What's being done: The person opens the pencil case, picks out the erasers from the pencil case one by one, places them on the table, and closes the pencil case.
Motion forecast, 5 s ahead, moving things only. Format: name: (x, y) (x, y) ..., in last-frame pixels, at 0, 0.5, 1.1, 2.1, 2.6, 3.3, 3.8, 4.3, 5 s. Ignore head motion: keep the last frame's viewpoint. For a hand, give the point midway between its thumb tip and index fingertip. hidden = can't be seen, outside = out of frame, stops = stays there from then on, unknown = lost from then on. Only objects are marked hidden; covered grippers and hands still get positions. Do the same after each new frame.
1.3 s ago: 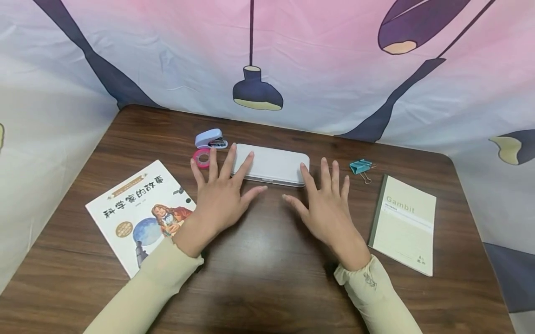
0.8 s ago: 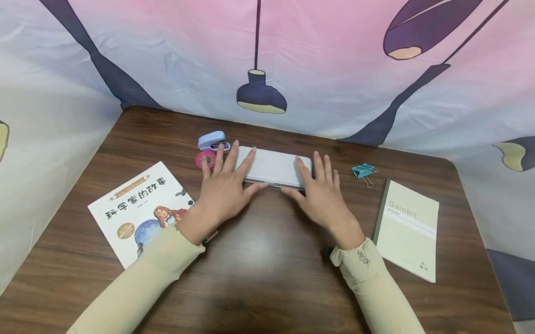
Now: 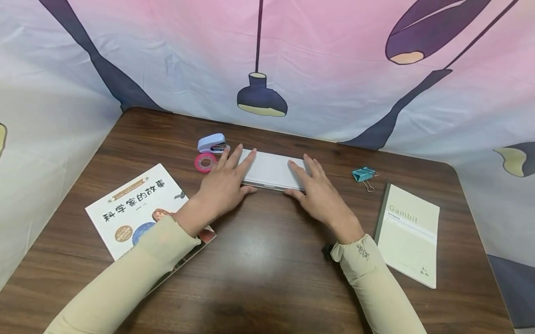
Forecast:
white pencil case: (273, 172) (273, 171) (273, 171) (273, 170) (272, 170) (271, 169) (271, 165) (272, 162) (273, 159)
left hand: (250, 169) (246, 168) (244, 169) (242, 168) (237, 163) (242, 158) (243, 157) (244, 156) (239, 159)
right hand: (281, 175) (282, 178) (282, 178) (283, 176) (286, 171) (295, 155) (299, 146) stops

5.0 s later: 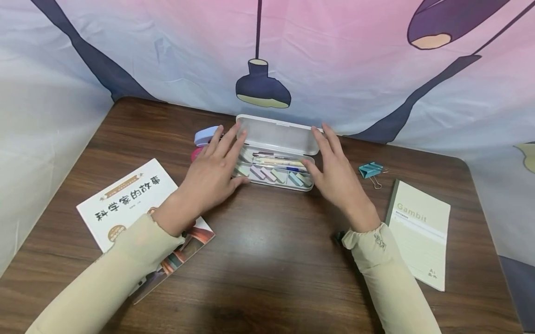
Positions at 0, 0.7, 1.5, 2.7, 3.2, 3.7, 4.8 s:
right hand: (301, 142) (301, 136) (301, 133) (301, 131) (300, 131) (305, 144) (304, 181)

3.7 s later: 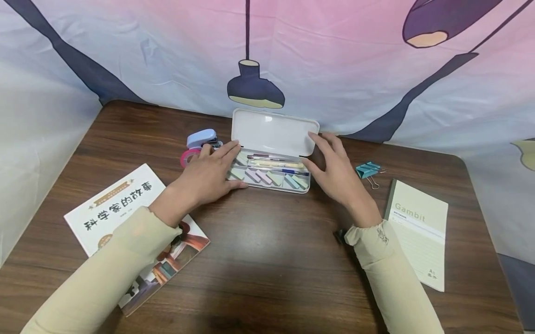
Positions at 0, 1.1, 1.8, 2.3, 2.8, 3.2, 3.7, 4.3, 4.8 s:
pale green eraser: (300, 183) (300, 183) (299, 181) (301, 180) (309, 175) (323, 175) (326, 179) stops
right hand: (300, 145) (300, 183) (297, 184) (298, 183) (307, 179) (321, 179) (325, 180) stops

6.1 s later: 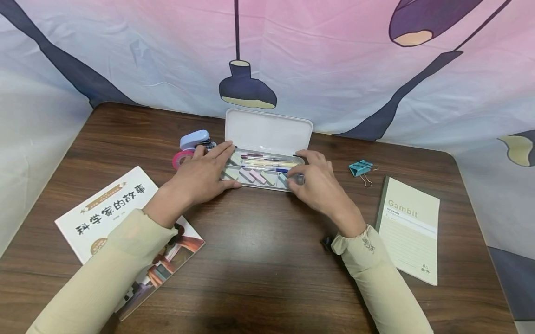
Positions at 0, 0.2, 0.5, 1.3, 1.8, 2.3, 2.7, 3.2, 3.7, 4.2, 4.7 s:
light blue eraser: (284, 181) (284, 181) (285, 181) (291, 177) (313, 176) (336, 179) (341, 183) stops
right hand: (282, 181) (280, 182) (280, 182) (286, 179) (309, 178) (331, 181) (338, 185) (335, 184) (334, 185) stops

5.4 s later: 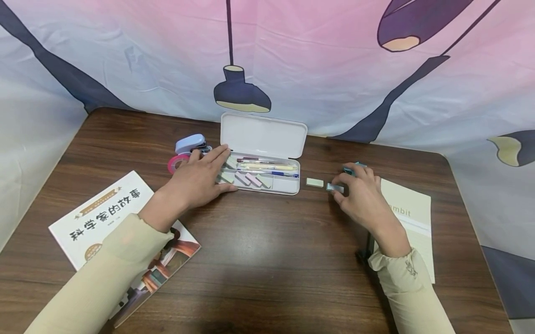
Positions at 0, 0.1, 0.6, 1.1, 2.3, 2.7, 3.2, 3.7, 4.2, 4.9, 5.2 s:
pale green eraser: (264, 181) (264, 181) (264, 181) (264, 181) (263, 180) (264, 179) (272, 180) (291, 185) (312, 191) stops
right hand: (327, 189) (322, 187) (279, 184) (262, 183) (259, 184) (260, 183) (271, 183) (289, 188) (310, 194) stops

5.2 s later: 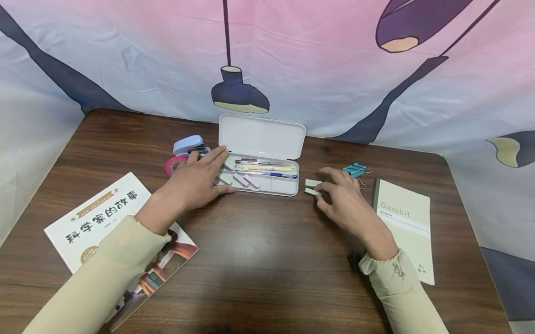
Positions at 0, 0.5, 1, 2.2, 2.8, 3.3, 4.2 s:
pink eraser: (252, 181) (252, 181) (252, 181) (252, 181) (252, 181) (252, 181) (264, 178)
right hand: (311, 193) (310, 196) (311, 197) (272, 185) (252, 182) (245, 184) (257, 181)

